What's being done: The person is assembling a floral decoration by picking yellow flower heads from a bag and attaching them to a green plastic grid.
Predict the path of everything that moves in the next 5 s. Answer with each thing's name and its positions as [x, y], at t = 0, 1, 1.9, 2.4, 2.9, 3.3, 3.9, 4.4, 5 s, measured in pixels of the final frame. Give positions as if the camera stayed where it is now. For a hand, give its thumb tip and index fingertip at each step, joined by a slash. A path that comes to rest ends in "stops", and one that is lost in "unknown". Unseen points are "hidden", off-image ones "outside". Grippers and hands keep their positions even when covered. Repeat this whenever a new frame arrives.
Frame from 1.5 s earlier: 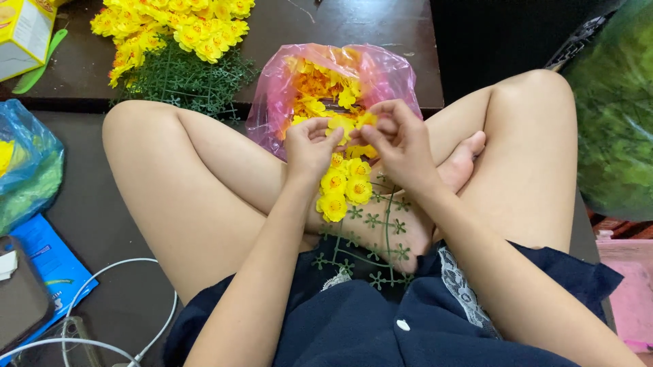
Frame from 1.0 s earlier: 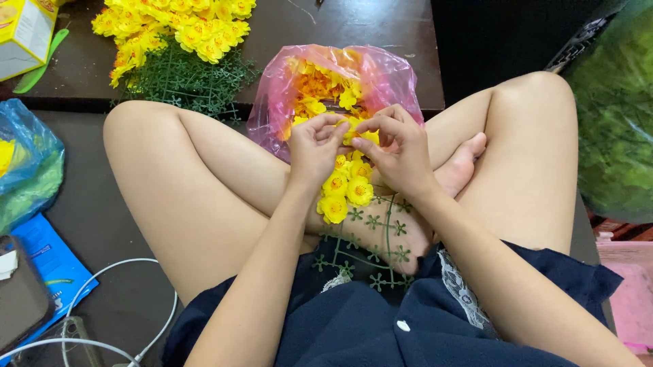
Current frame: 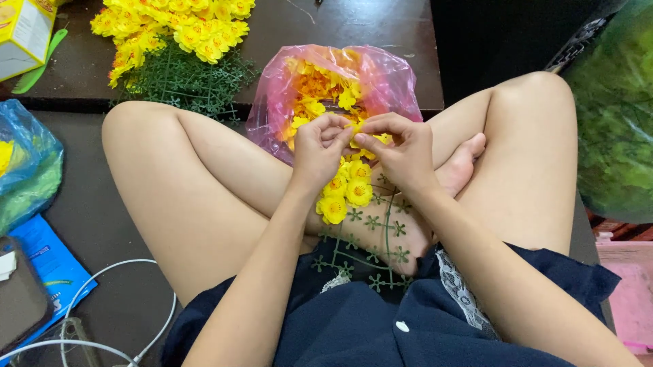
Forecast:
layered yellow flower head: [364, 134] [406, 106] [368, 130] [365, 129] [364, 130] [363, 130] [365, 129] [370, 128] [380, 120]
left hand: [351, 129]/[351, 123] [369, 129]/[373, 126] [355, 127]/[354, 121] [355, 132]/[358, 125] [355, 130]/[358, 126] [354, 128]/[356, 125] [350, 128]/[354, 128] [351, 130]/[357, 131] [362, 200]/[325, 182]
right hand: [355, 138]/[364, 129] [401, 106]/[405, 95] [360, 142]/[367, 129] [364, 140]/[374, 133] [365, 137]/[373, 133] [364, 134]/[373, 132] [363, 133]/[379, 118] [369, 127]/[382, 109] [373, 124]/[386, 106]

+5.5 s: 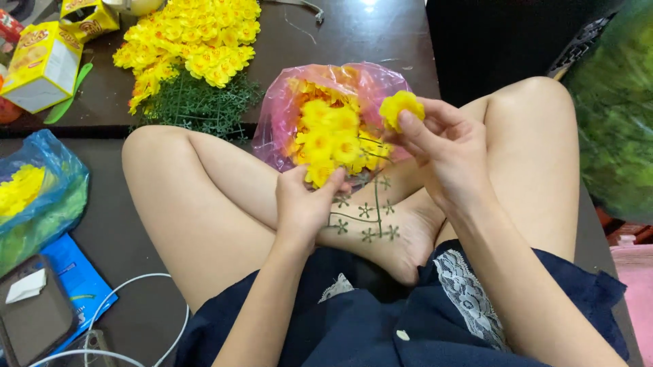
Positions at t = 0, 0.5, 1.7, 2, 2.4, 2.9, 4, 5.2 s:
green plastic grid with yellow flowers: [349, 171] [354, 160] [360, 161] [368, 159] [352, 134] [224, 163] [247, 162] [247, 162]
layered yellow flower head: [401, 110] [358, 170] [358, 177] [361, 173] [351, 161] hidden hidden hidden
left hand: [343, 171]/[340, 178] [342, 179]/[341, 176] [339, 190]/[338, 170] [343, 184]/[343, 159] [336, 168]/[335, 146] [197, 167]/[158, 146] [323, 165]/[323, 159] [314, 140]/[318, 144]
right hand: [401, 116]/[405, 99] [362, 178]/[367, 168] [359, 183]/[366, 175] [363, 176]/[369, 168] [361, 155]/[375, 147] [394, 151]/[403, 148] [341, 171]/[339, 158] [343, 144]/[344, 142]

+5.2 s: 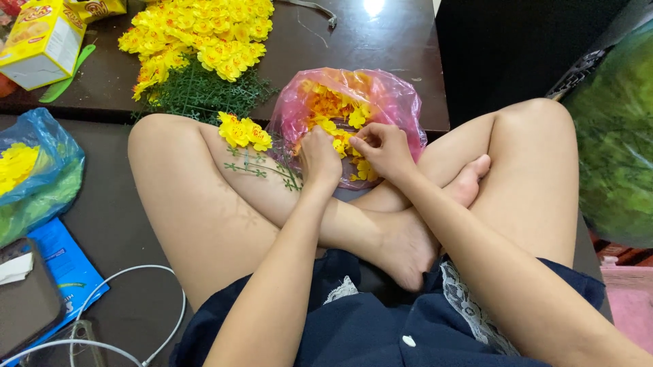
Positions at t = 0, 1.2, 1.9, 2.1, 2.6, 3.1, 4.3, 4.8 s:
small yellow flower head: hidden hidden hidden [355, 134] [354, 132] [364, 144] [370, 149] [372, 145]
left hand: [327, 136]/[330, 140] [349, 147]/[354, 140] [357, 140]/[356, 132] [359, 141]/[355, 130] [353, 139]/[350, 125] [355, 146]/[360, 141] [367, 142]/[366, 144] [368, 152]/[369, 152]
right hand: [355, 142]/[356, 140] [360, 139]/[365, 133] [358, 137]/[371, 140] [357, 132]/[364, 139] [361, 136]/[362, 134] [371, 137]/[363, 145] [382, 152]/[371, 146] [377, 148]/[372, 151]

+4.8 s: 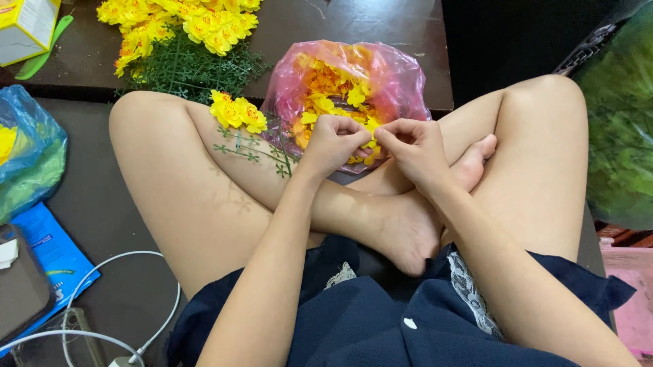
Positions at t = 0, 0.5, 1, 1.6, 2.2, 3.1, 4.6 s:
small yellow flower head: [371, 131] [381, 122] [367, 126] [357, 126] [366, 134] [370, 134] [417, 109]
left hand: [367, 138]/[368, 138] [346, 134]/[344, 136] [359, 124]/[357, 118] [351, 121]/[350, 119] [357, 135]/[358, 128] [362, 131]/[372, 124] [381, 161]/[367, 135]
right hand: [377, 134]/[372, 136] [395, 117]/[388, 119] [391, 123]/[384, 112] [368, 131]/[370, 121] [375, 136]/[377, 125] [369, 133]/[378, 129] [417, 110]/[420, 104]

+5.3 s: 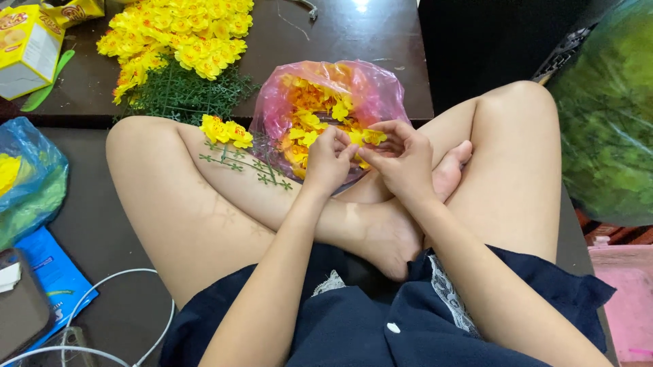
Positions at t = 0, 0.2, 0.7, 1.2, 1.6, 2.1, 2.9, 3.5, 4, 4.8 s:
small yellow flower head: [374, 137] [375, 137] [376, 136] [379, 139] [377, 145] [375, 144] [374, 135] [378, 132] [382, 141] [393, 135]
left hand: [357, 149]/[351, 143] [361, 158]/[350, 139] [360, 141]/[353, 135] [360, 145]/[356, 139] [360, 153]/[360, 143] [359, 150]/[360, 144] [360, 138]/[357, 139] [354, 138]/[358, 136] [357, 149]/[356, 132] [339, 146]/[335, 135]
right hand: [356, 153]/[371, 126] [359, 154]/[371, 128] [355, 153]/[374, 125] [361, 148]/[377, 130] [360, 155]/[376, 142] [366, 155]/[370, 140] [369, 145]/[373, 126] [365, 141]/[376, 127] [367, 146]/[379, 132] [379, 141]/[387, 129]

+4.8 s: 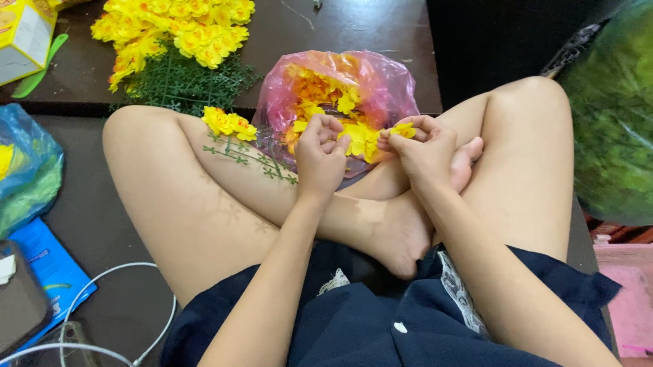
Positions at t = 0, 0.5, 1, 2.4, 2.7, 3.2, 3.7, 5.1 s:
small yellow flower head: [402, 131] [391, 124] [407, 126] [422, 130] [424, 131] [431, 130] [431, 131] [443, 126]
yellow petal piece: [354, 138] [345, 129] [365, 127] [361, 149] [360, 154] [363, 154] [364, 157] [368, 157]
left hand: [345, 140]/[342, 129] [343, 135]/[336, 131] [370, 130]/[365, 121] [379, 143]/[369, 129] [375, 151]/[375, 138] [379, 154]/[379, 138] [380, 156]/[385, 145] [387, 161]/[378, 159]
right hand: [387, 136]/[396, 124] [379, 127]/[385, 113] [377, 136]/[396, 111] [386, 146]/[408, 107] [380, 153]/[407, 111] [387, 152]/[414, 111] [387, 154]/[416, 115] [402, 154]/[437, 108]

